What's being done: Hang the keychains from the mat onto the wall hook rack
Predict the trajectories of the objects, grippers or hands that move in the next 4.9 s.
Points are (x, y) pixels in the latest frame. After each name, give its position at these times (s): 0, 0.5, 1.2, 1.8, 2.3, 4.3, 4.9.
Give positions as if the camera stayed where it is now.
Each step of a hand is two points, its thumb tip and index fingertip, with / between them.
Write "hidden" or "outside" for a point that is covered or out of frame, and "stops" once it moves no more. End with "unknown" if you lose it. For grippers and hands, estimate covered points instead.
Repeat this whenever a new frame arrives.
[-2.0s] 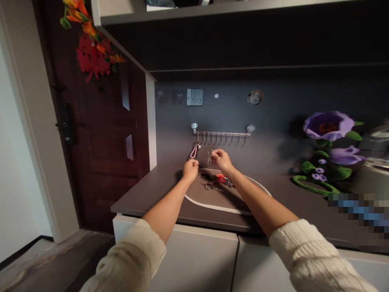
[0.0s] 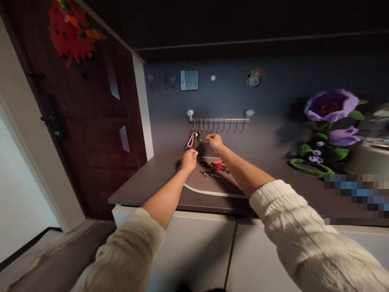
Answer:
black fob keychain: (204, 164) (204, 164) (207, 165) (205, 162) (204, 161) (208, 134) (206, 133)
left hand: (196, 153)/(198, 155) (202, 163)/(205, 162) (205, 163)/(207, 164) (203, 158)/(204, 159) (203, 155)/(206, 158) (200, 156)/(202, 159) (200, 156)/(201, 158)
right hand: (207, 138)/(205, 138) (214, 157)/(212, 156) (213, 161)/(210, 161) (210, 161)/(208, 161) (207, 159)/(207, 159) (209, 131)/(208, 132) (209, 128)/(208, 127)

